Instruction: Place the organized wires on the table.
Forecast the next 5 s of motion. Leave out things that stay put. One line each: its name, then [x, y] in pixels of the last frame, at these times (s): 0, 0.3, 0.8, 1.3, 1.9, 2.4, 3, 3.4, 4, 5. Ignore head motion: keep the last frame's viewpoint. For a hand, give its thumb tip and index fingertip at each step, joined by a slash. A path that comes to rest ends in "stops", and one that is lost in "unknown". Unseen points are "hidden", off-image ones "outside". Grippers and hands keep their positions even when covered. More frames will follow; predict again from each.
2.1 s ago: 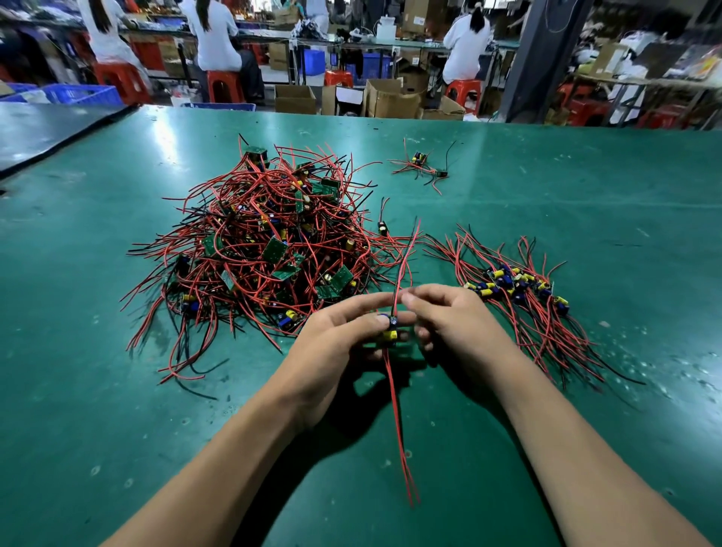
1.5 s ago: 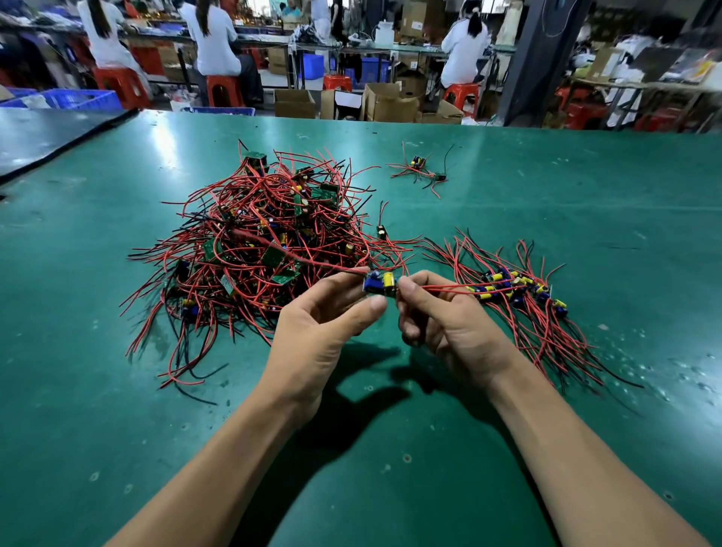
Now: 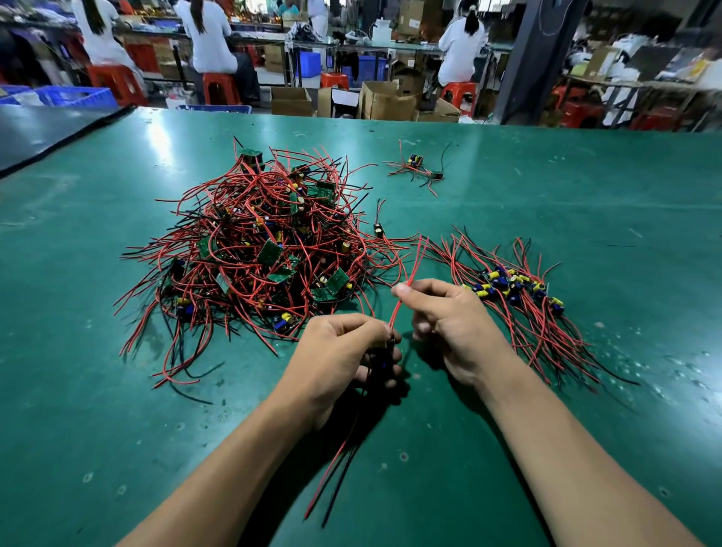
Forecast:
small circuit board with red wires: [379, 359] [385, 370] [389, 342] [388, 312] [455, 293] [460, 294] [466, 294] stops
small circuit board with red wires: [333, 283] [333, 283] [333, 283] [333, 283] [333, 283] [335, 283] [360, 324] [372, 329] [386, 330] [373, 352]
left hand: [388, 336]/[401, 346] [395, 346]/[406, 357] [373, 303]/[394, 320] [347, 276]/[388, 288] [347, 305]/[348, 278] [337, 308]/[335, 277] [354, 323]/[362, 285] [385, 335]/[382, 306] [377, 294]/[396, 324] [381, 320]/[396, 330]
right hand: [395, 288]/[406, 293] [436, 267]/[428, 279] [450, 250]/[423, 275] [370, 320]/[379, 305] [429, 286]/[437, 267] [417, 302]/[423, 288] [379, 315]/[378, 299] [378, 313]/[376, 297] [389, 302]/[383, 291] [373, 307]/[363, 310]

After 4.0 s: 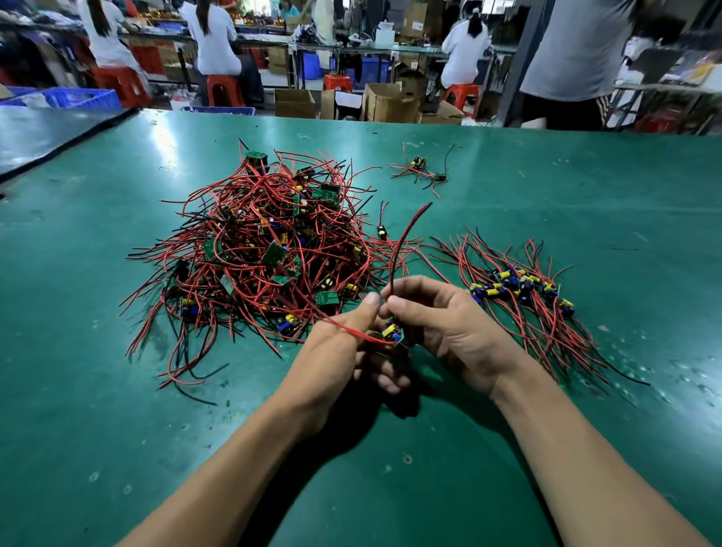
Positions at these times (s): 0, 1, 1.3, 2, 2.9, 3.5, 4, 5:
small circuit board with red wires: [391, 333] [378, 354] [374, 355] [374, 361] [370, 358] [382, 368] [378, 365] [373, 284]
left hand: [382, 297]/[401, 327] [386, 322]/[401, 332] [382, 327]/[392, 342] [391, 335]/[397, 355] [379, 323]/[390, 339] [397, 339]/[403, 357] [393, 330]/[400, 349] [376, 298]/[369, 279]
right hand: [394, 305]/[388, 294] [378, 310]/[367, 312] [382, 303]/[374, 313] [429, 267]/[423, 287] [374, 304]/[376, 327] [447, 266]/[438, 279] [463, 249]/[430, 269] [395, 281]/[403, 312]

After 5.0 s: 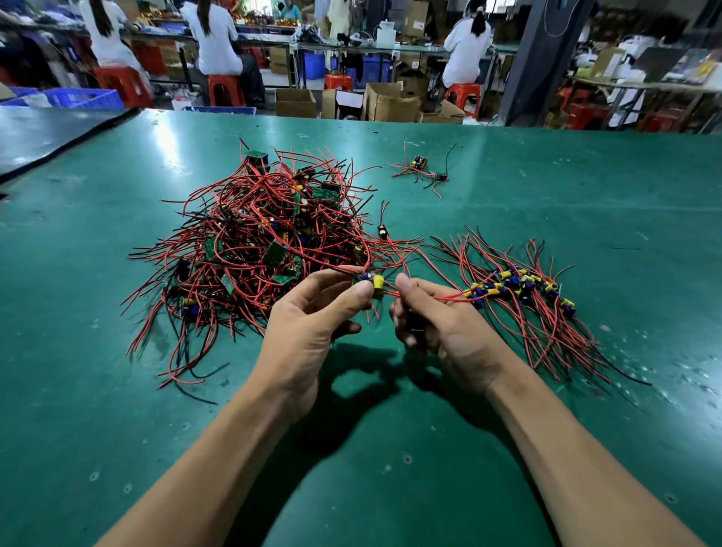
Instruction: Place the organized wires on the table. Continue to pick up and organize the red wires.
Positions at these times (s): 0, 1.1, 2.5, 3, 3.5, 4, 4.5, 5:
small circuit board with red wires: [371, 283] [397, 358] [392, 373] [389, 372] [390, 367] [390, 380] [390, 334] [440, 287]
left hand: [375, 297]/[368, 278] [405, 347]/[406, 337] [402, 347]/[408, 355] [398, 347]/[404, 356] [397, 339]/[406, 350] [400, 352]/[408, 364] [350, 281]/[397, 308] [391, 309]/[402, 303]
right hand: [394, 280]/[402, 312] [383, 294]/[405, 321] [435, 265]/[446, 283] [440, 258]/[435, 281] [397, 281]/[381, 311] [443, 265]/[434, 287] [410, 265]/[405, 295] [432, 289]/[444, 274]

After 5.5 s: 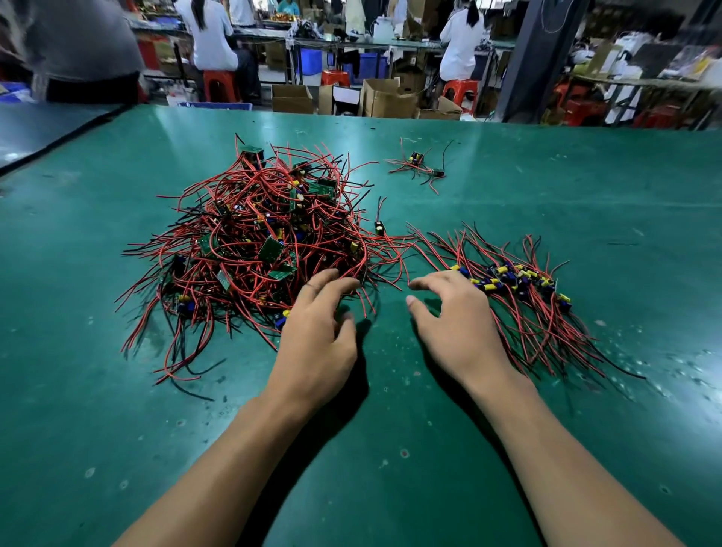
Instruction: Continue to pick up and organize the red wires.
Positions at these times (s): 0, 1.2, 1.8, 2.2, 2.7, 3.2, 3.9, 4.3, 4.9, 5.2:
small circuit board with red wires: hidden [385, 307] [448, 320] [413, 302] [394, 316] [391, 325] [376, 348] [377, 362] [370, 361] [370, 363]
left hand: [349, 313]/[358, 283] [381, 315]/[381, 299] [374, 301]/[375, 322] [378, 286]/[404, 316] [402, 326]/[422, 337] [392, 327]/[397, 327] [385, 319]/[387, 328] [390, 324]/[390, 332] [388, 326]/[387, 339] [390, 330]/[389, 343]
right hand: [411, 296]/[412, 284] [379, 293]/[368, 308] [429, 283]/[417, 303] [398, 274]/[417, 293] [386, 283]/[405, 298] [383, 292]/[404, 310] [376, 301]/[391, 313] [419, 266]/[427, 282] [451, 251]/[450, 275] [453, 257]/[463, 279]

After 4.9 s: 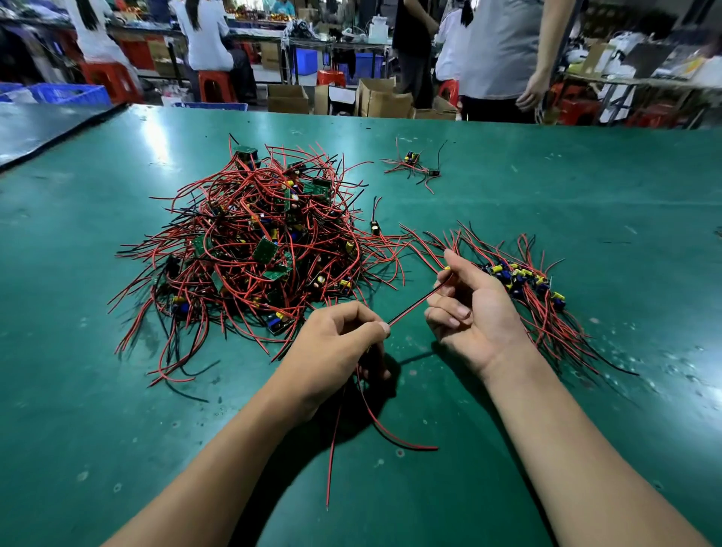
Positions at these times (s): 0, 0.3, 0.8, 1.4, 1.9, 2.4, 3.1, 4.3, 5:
small circuit board with red wires: [365, 361] [366, 363] [363, 332] [353, 285] [375, 293] [394, 329] [373, 346] [370, 360] [365, 356]
left hand: [383, 326]/[383, 338] [385, 330]/[385, 342] [372, 309]/[382, 317] [349, 279]/[357, 267] [369, 305]/[378, 294] [389, 327]/[387, 318] [379, 320]/[389, 328] [384, 336]/[394, 341] [381, 324]/[383, 340]
right hand: [446, 250]/[445, 275] [448, 257]/[458, 278] [452, 242]/[420, 275] [360, 306]/[375, 313] [398, 286]/[402, 293] [381, 299]/[386, 305] [370, 306]/[360, 306] [405, 276]/[393, 279] [397, 293]/[393, 291]

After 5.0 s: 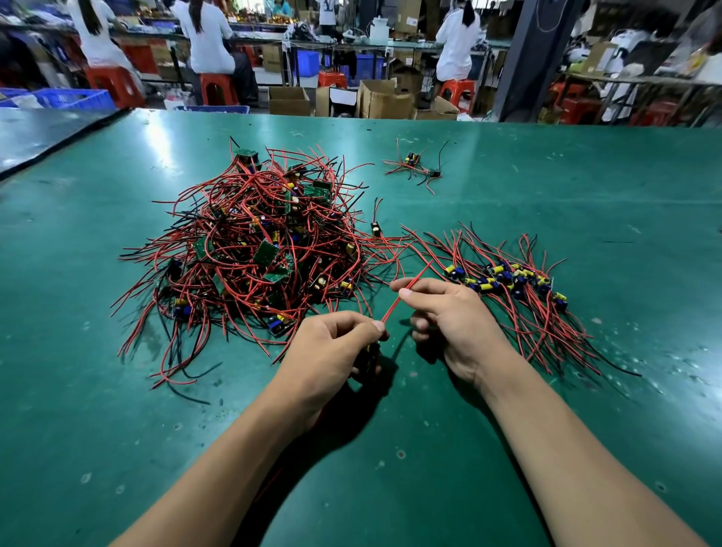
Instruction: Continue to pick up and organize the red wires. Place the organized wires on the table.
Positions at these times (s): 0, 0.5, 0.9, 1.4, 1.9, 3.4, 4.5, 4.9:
small circuit board with red wires: [367, 358] [368, 360] [368, 362] [367, 361] [382, 338] [475, 276] stops
small circuit board with red wires: [345, 286] [345, 286] [345, 286] [345, 286] [345, 286] [345, 286] [395, 287] [392, 266]
left hand: [382, 326]/[384, 342] [384, 328]/[387, 344] [384, 330]/[386, 347] [384, 329]/[386, 345] [335, 276]/[386, 311] [350, 307]/[344, 273] [349, 304]/[347, 308] [349, 288]/[369, 304]
right hand: [398, 295]/[394, 293] [425, 272]/[424, 271] [432, 263]/[434, 270] [440, 254]/[433, 268] [432, 250]/[418, 266] [430, 298]/[444, 279] [397, 280]/[394, 282] [415, 257]/[400, 268]

